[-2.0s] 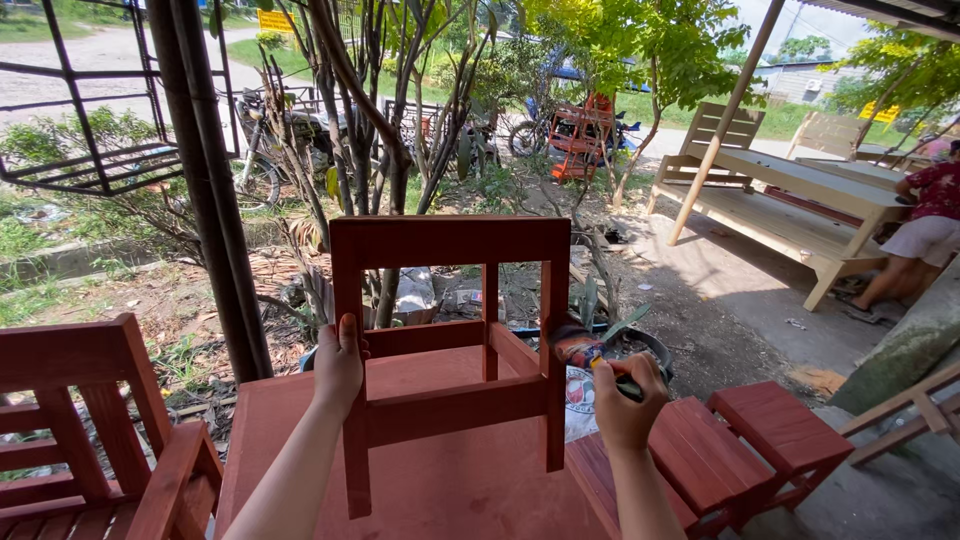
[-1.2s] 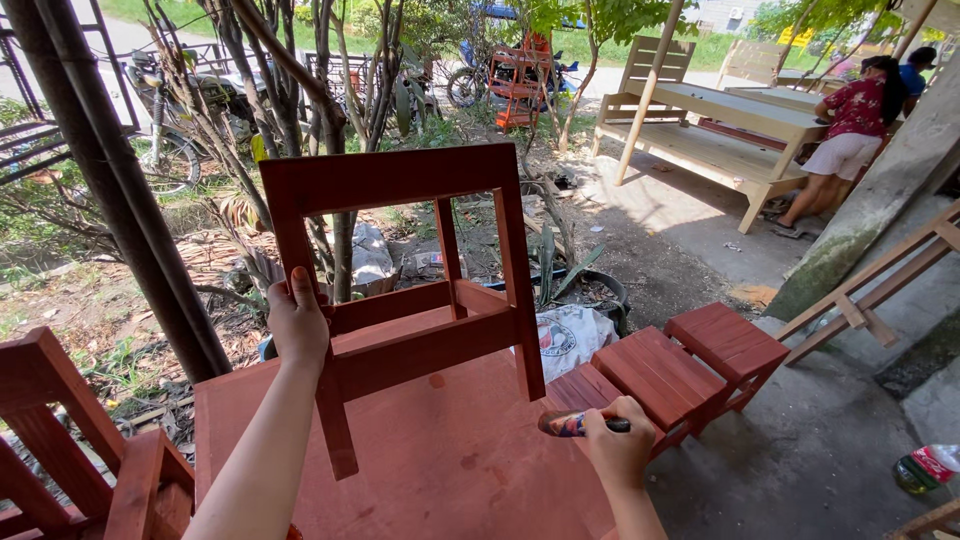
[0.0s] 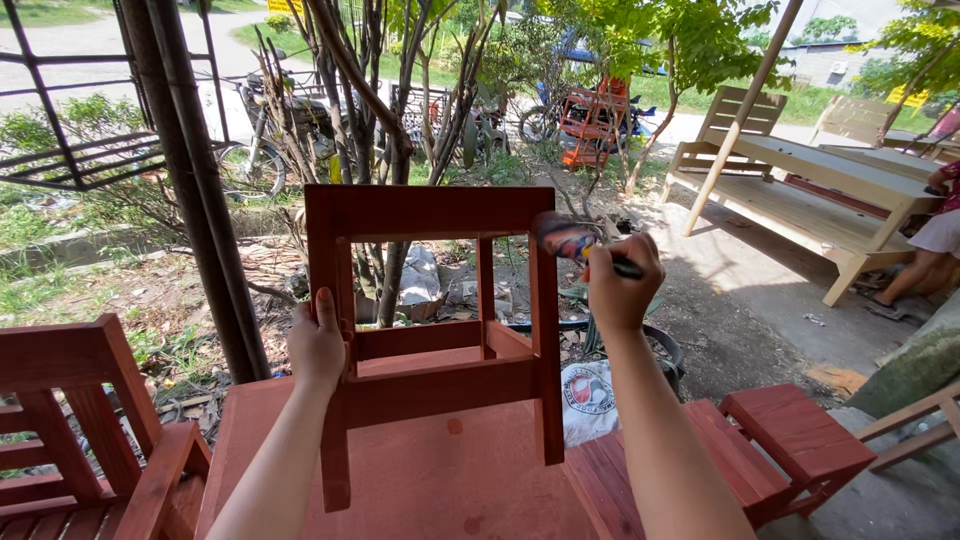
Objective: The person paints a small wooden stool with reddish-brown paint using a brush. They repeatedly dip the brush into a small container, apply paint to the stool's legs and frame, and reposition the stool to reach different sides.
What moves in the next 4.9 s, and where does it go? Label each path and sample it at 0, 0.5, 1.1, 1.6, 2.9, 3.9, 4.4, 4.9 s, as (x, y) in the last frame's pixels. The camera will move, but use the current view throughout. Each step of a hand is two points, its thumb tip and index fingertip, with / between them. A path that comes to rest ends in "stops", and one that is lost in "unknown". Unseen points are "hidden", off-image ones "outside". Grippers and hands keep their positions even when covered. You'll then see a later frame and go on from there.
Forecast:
small reddish-brown wooden stool: (435, 318) (425, 297) (429, 297) (429, 292) (442, 293) stops
paintbrush with yellow and black handle: (582, 251) (586, 431) (604, 424) (564, 466) (517, 412) (513, 407) (501, 452) (445, 418)
left hand: (326, 292)/(325, 310) (321, 258)/(316, 282) (328, 261)/(330, 285) (334, 257)/(336, 281) (350, 260)/(356, 281) (353, 264)/(357, 285) (352, 267)/(358, 288) (341, 278)/(348, 296)
right hand: (601, 245)/(604, 265) (602, 435)/(607, 448) (618, 431)/(621, 446) (555, 474)/(571, 488) (486, 432)/(488, 437) (483, 431)/(489, 437) (495, 435)/(507, 442) (480, 408)/(475, 413)

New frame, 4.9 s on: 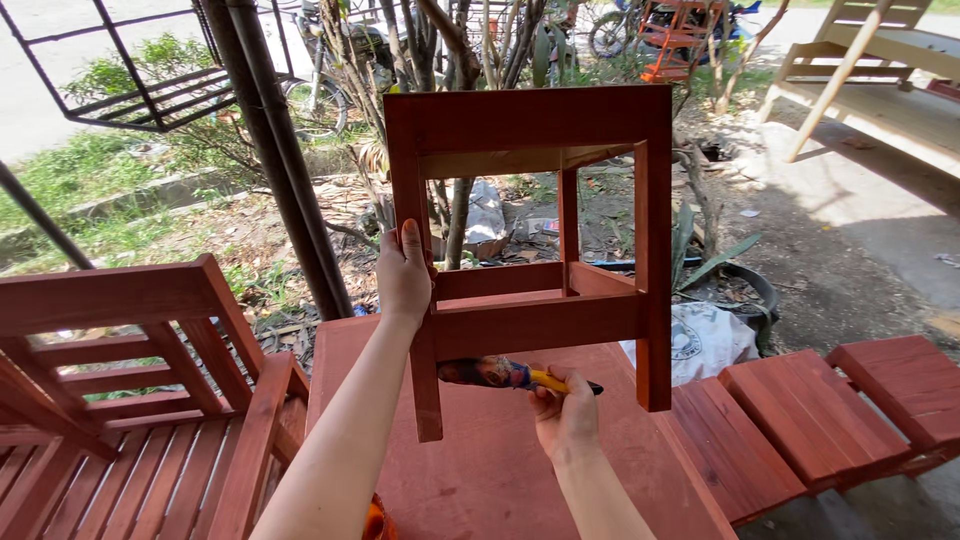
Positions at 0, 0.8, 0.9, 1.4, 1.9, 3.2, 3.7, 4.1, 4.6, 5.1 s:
paintbrush with yellow and black handle: (521, 376) (503, 382) (492, 404) (498, 403) (530, 384) (469, 367) (497, 475) (468, 392) (498, 431) (483, 476)
left hand: (411, 224)/(419, 242) (391, 225)/(399, 247) (389, 226)/(399, 249) (394, 225)/(406, 245) (412, 212)/(421, 225) (460, 209)/(457, 229) (457, 207)/(455, 223) stops
right hand: (559, 369)/(553, 374) (545, 381)/(539, 385) (523, 397)/(522, 403) (532, 397)/(527, 399) (541, 398)/(540, 395) (472, 367)/(479, 387) (504, 474)/(512, 490) (465, 401)/(470, 420) (508, 438)/(515, 451) (487, 497)/(497, 517)

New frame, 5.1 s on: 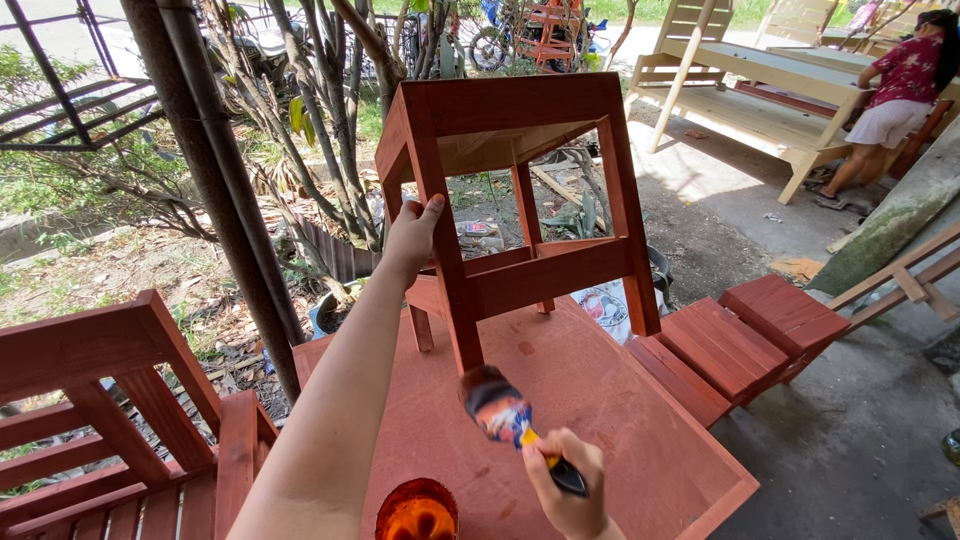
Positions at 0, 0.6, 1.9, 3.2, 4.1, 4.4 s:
small reddish-brown wooden stool: (509, 222) (511, 225) (541, 262) (559, 294) (547, 300) (544, 301)
paintbrush with yellow and black handle: (521, 430) (504, 332) (634, 354) (563, 395) (608, 396) (596, 382)
left hand: (439, 196)/(434, 214) (439, 200)/(433, 223) (441, 320)/(427, 321) (466, 398)/(444, 373) (450, 397)/(438, 377) (450, 399)/(437, 380)
right hand: (529, 448)/(542, 460) (512, 341)/(518, 353) (674, 331)/(656, 339) (574, 375)/(575, 381) (571, 412)/(582, 410) (585, 385)/(591, 383)

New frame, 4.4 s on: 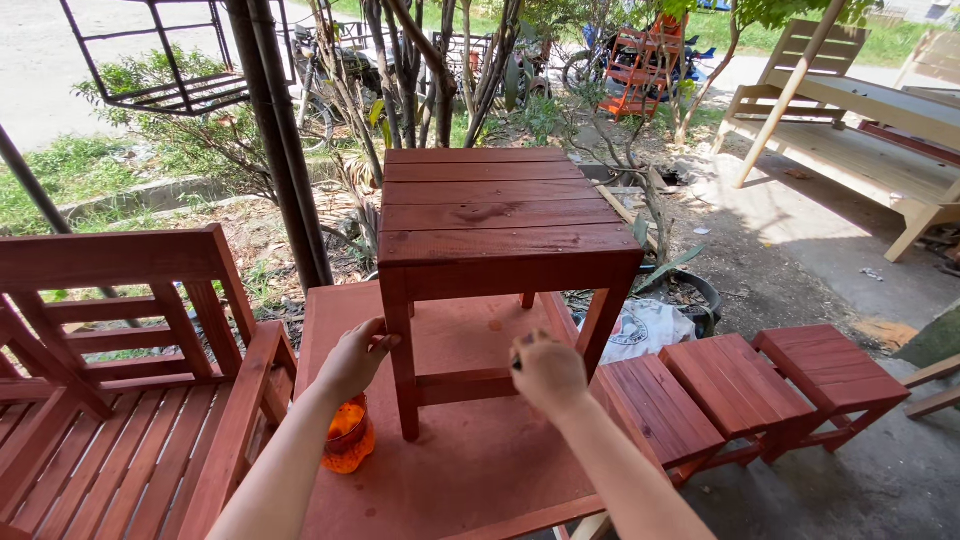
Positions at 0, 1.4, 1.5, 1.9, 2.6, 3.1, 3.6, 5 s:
paintbrush with yellow and black handle: (528, 353) (526, 362) (489, 377) (470, 360) (482, 329) (479, 319) (470, 373) (466, 368)
left hand: (397, 337)/(395, 323) (400, 334)/(398, 323) (402, 336)/(399, 323) (404, 336)/(400, 316) (387, 315)/(383, 292) (380, 316)/(375, 295) stops
right hand: (516, 352)/(524, 354) (505, 355)/(529, 364) (465, 371)/(488, 370) (476, 346)/(481, 353) (510, 321)/(510, 324) (508, 315)/(510, 319) (489, 356)/(493, 359) (480, 352)/(484, 356)

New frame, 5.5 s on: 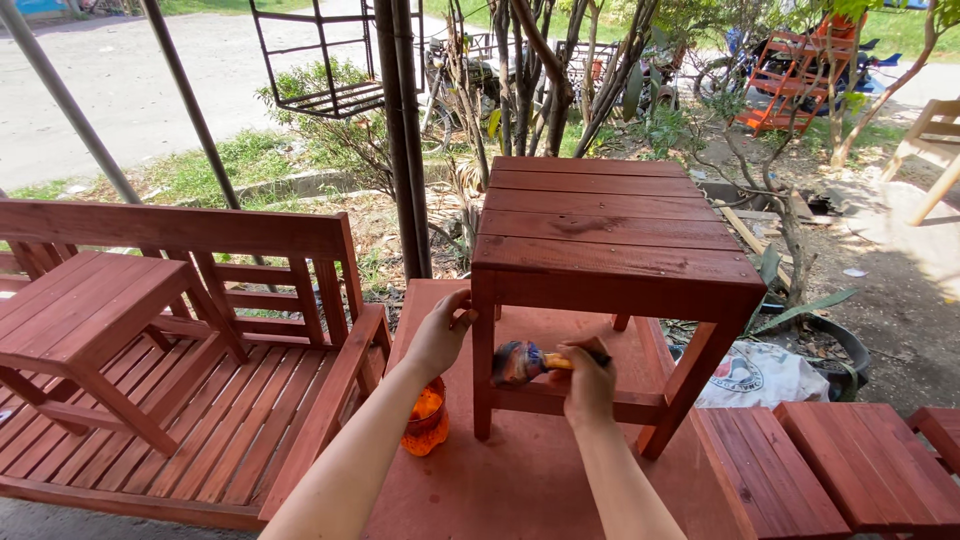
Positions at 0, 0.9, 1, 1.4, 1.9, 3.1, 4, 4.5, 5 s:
paintbrush with yellow and black handle: (546, 361) (559, 384) (578, 352) (555, 385) (554, 354) (653, 375) (669, 400) (681, 405) (676, 393)
left hand: (473, 313)/(471, 291) (475, 315)/(473, 292) (475, 315)/(472, 291) (474, 314)/(472, 291) (472, 318)/(471, 294) (501, 323)/(496, 301) (509, 328)/(502, 303) stops
right hand: (567, 345)/(568, 347) (591, 370)/(594, 374) (610, 346)/(613, 351) (579, 379)/(582, 385) (579, 352)/(582, 358) (610, 404)/(612, 402) (651, 418)/(652, 408) (639, 438)/(641, 440) (654, 424)/(650, 413)

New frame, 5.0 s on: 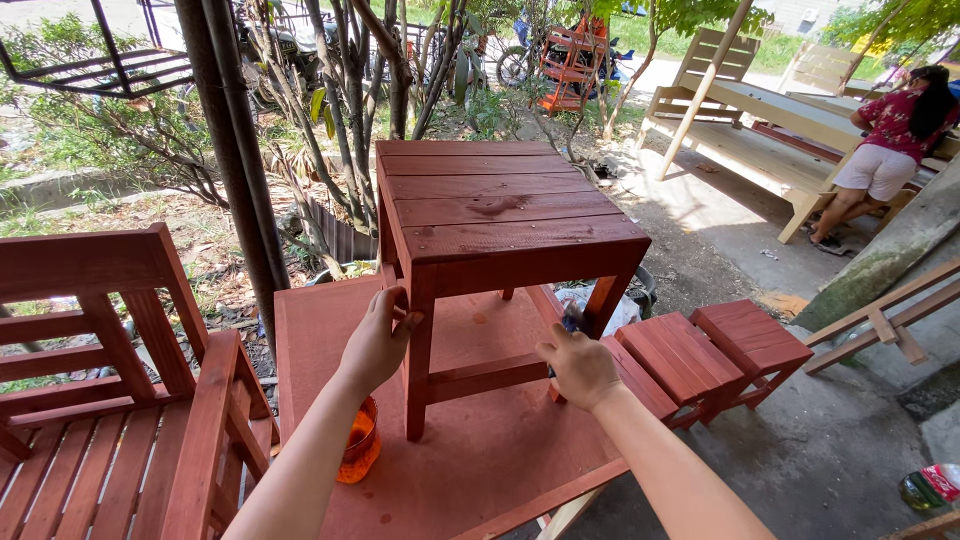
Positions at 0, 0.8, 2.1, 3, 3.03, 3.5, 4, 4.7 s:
paintbrush with yellow and black handle: (566, 336) (564, 350) (576, 336) (566, 364) (559, 355) (589, 324) (562, 383) (589, 395)
left hand: (419, 314)/(403, 291) (421, 315)/(405, 292) (422, 318)/(408, 295) (419, 319)/(402, 295) (418, 320)/(402, 296) (419, 319)/(403, 294) (415, 317)/(399, 293) (400, 324)/(388, 299)
right hand: (553, 367)/(550, 359) (547, 387)/(546, 385) (549, 374)/(554, 372) (551, 389)/(551, 383) (552, 385)/(552, 379) (567, 363)/(563, 363) (558, 391)/(559, 384) (600, 380)/(603, 385)

